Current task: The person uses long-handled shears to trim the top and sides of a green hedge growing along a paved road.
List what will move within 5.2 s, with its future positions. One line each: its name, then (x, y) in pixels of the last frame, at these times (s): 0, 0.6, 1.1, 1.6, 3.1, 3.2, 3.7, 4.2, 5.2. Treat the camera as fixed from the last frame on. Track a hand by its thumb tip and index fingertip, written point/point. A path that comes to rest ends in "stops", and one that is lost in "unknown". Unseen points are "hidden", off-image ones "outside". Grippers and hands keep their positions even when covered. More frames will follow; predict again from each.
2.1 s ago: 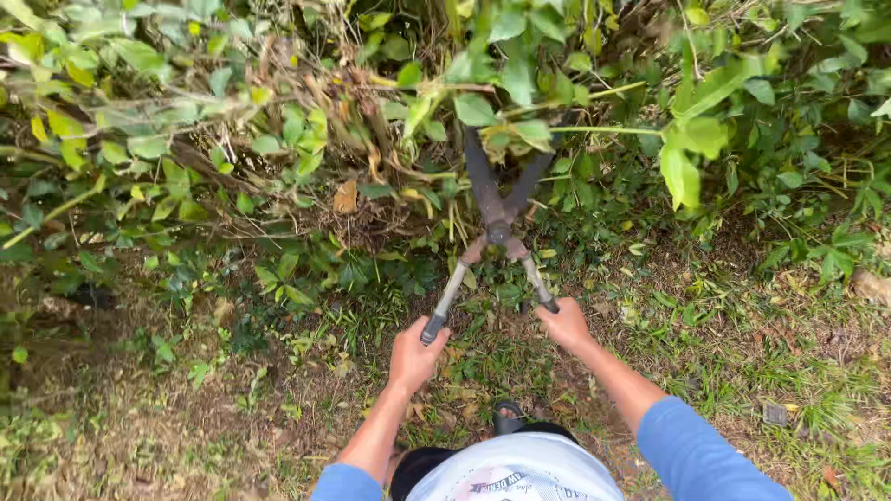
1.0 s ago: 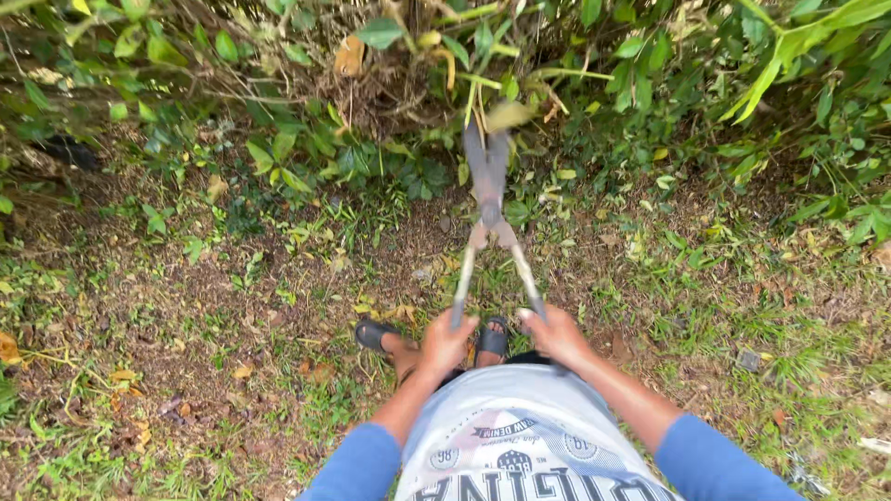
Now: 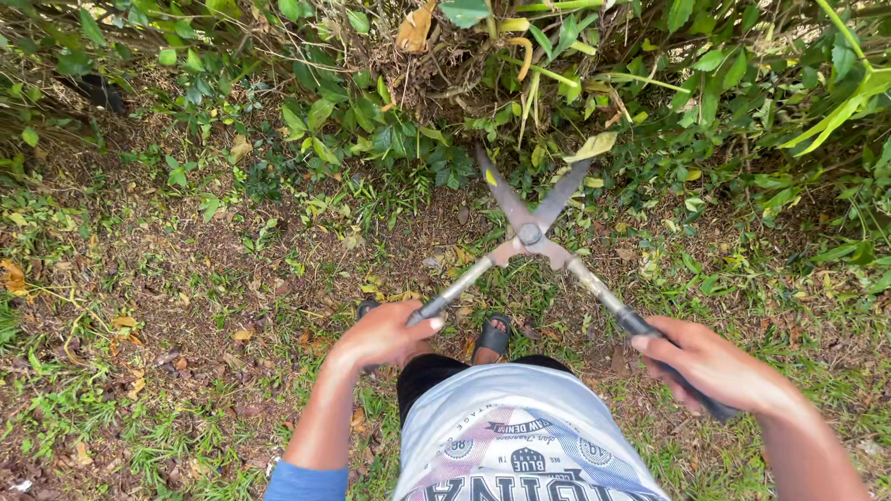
long-handled hedge shears: (529, 235) (537, 264) (609, 171) (551, 257) (488, 229) (469, 227) (463, 260) (425, 198) (446, 209)
left hand: (448, 324)/(432, 334) (470, 362)/(461, 362) (540, 332)/(526, 302) (469, 334)/(462, 309) (419, 335)/(416, 333) (420, 333)/(416, 329) (411, 354)/(407, 356) (440, 320)/(433, 307) (436, 326)/(433, 316)
right hand: (621, 342)/(637, 363) (620, 390)/(614, 370) (590, 273)/(596, 289) (578, 350)/(586, 364) (578, 287)/(589, 291) (566, 287)/(578, 290) (548, 296)/(557, 294) (481, 299)/(486, 304) (506, 321)/(514, 321)

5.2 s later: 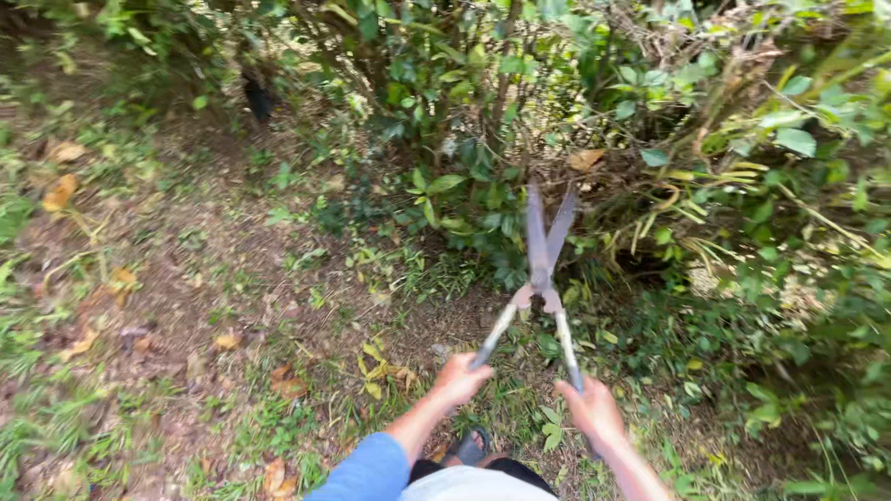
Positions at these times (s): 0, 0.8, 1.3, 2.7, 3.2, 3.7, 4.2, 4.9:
long-handled hedge shears: (540, 280) (533, 327) (555, 281) (527, 367) (621, 341) (606, 417) (738, 393) (752, 446)
left hand: (488, 375)/(484, 368) (491, 406)/(482, 413) (558, 374)/(555, 387) (468, 431)/(460, 440) (544, 399)/(531, 399) (541, 461)/(529, 462) (641, 415)/(622, 413) (688, 482)/(663, 474)
right hand: (562, 386)/(565, 392) (581, 411)/(583, 417) (599, 343)/(607, 341) (586, 463)/(588, 470) (610, 442)/(610, 450) outside outside outside

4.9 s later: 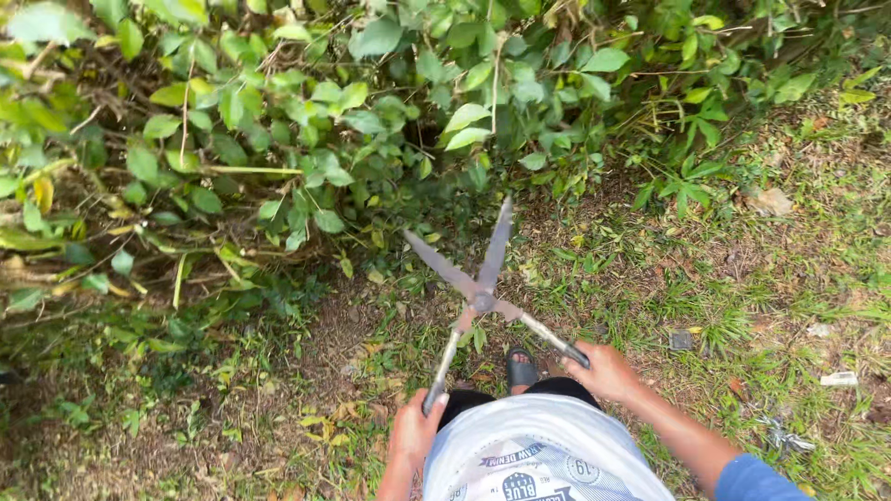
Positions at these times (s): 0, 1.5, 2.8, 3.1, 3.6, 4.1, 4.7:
long-handled hedge shears: (483, 302) (502, 277) (592, 192) (661, 205) (638, 166) (641, 197) (638, 193)
left hand: (444, 396)/(434, 400) (418, 349)/(412, 347) (603, 271)/(586, 282) (618, 280)/(610, 294) (656, 247)/(646, 250) (621, 255)/(620, 265) (606, 257)/(600, 262)
right hand: (564, 365)/(573, 364) (550, 364)/(560, 377) (636, 260)/(640, 267) (760, 244)/(758, 254) (683, 246)/(666, 246) (680, 249)/(682, 252) (655, 257)/(661, 270)

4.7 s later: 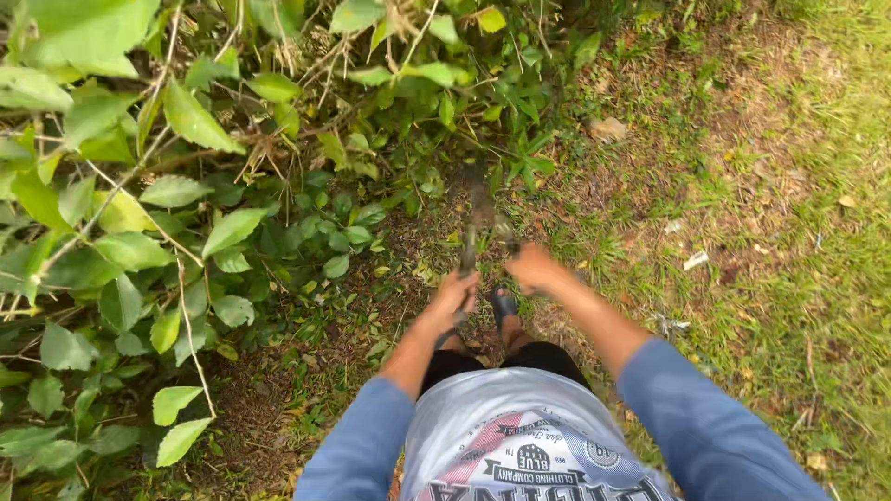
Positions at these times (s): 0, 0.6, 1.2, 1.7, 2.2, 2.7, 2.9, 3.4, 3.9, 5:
long-handled hedge shears: (482, 212) (456, 291) (438, 283) (448, 285) (316, 223) (316, 133) (356, 159) (378, 137) (385, 195) (208, 144)
left hand: (472, 288)/(470, 288) (382, 379)/(381, 380) (417, 359)/(411, 370) (404, 385)/(399, 380) (405, 314)/(407, 315) (422, 271)/(414, 267) (425, 292)/(422, 287) (420, 290)/(415, 289) (423, 315)/(417, 312) (363, 299)/(363, 303)
right hand: (515, 273)/(524, 281) (549, 356)/(547, 351) (504, 318)/(510, 321) (546, 300)/(552, 294) (437, 267)/(436, 257) (446, 236)/(454, 241) (486, 225)/(498, 230) (518, 187)/(527, 196) (518, 206)/(528, 198) (401, 237)/(418, 242)

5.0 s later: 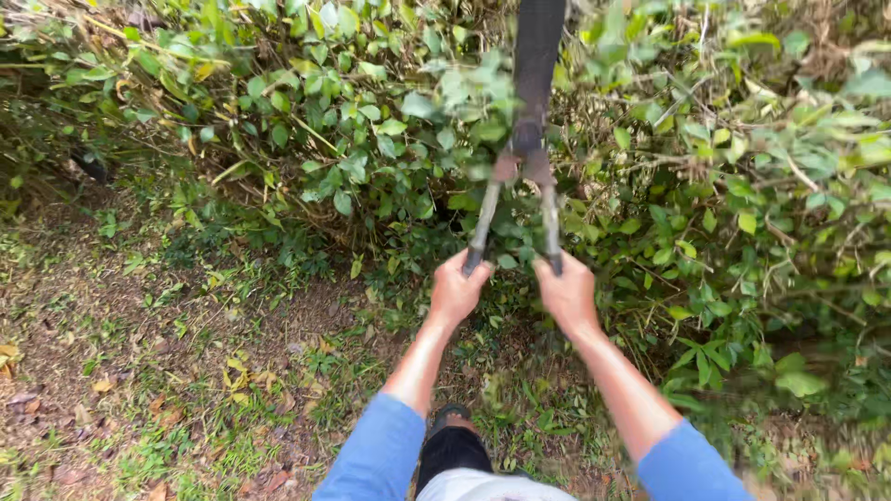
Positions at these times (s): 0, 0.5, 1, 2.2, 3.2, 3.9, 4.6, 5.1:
long-handled hedge shears: (526, 141) (499, 110) (473, 197) (517, 259) (458, 191) (513, 372) (527, 355) (533, 304)
left hand: (484, 269)/(478, 275) (494, 260)/(481, 273) (455, 306)/(451, 309) (454, 349)/(456, 347) (439, 301)/(435, 308) (446, 439)/(440, 445) (460, 422)/(459, 426) (505, 400)/(501, 409)
right hand: (537, 269)/(540, 283) (516, 257)/(527, 272) (518, 296)/(532, 305) (572, 345)/(579, 353) (501, 289)/(516, 303) (580, 443)/(588, 454) (579, 437)/(583, 447) (563, 398)/(567, 414)

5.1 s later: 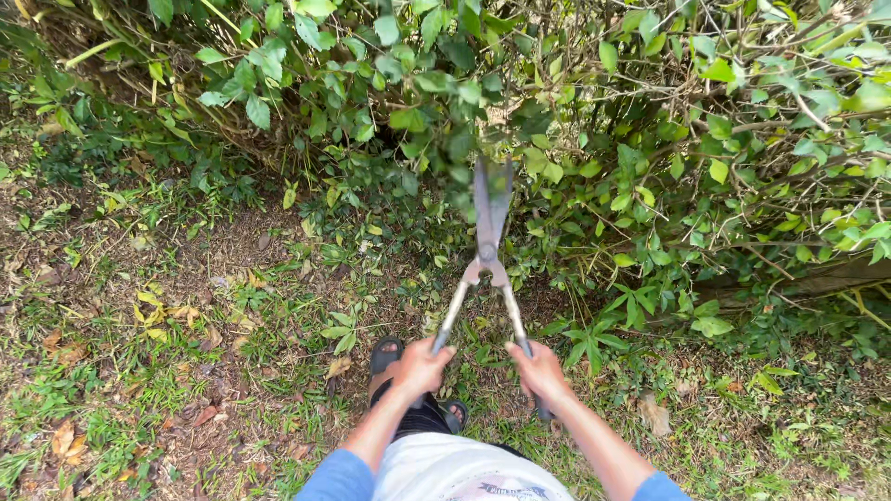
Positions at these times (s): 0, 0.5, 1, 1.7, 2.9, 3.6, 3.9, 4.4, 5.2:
long-handled hedge shears: (487, 253) (483, 316) (488, 244) (470, 243) (440, 311) (412, 321) (429, 314) (469, 225) (458, 250)
left hand: (451, 351)/(446, 360) (403, 404)/(388, 412) (464, 346)/(455, 349) (458, 348)/(448, 334) (350, 383)/(351, 383) (345, 378)/(347, 375) (330, 396)/(340, 371) (407, 327)/(400, 294) (371, 339)/(373, 320)
right hand: (510, 350)/(513, 365) (553, 407)/(566, 422) (512, 339)/(509, 347) (499, 331)/(502, 336) (523, 405)/(516, 405) (449, 392)/(448, 401) (499, 419)/(493, 417) (455, 334)/(461, 325) (480, 364)/(480, 358)

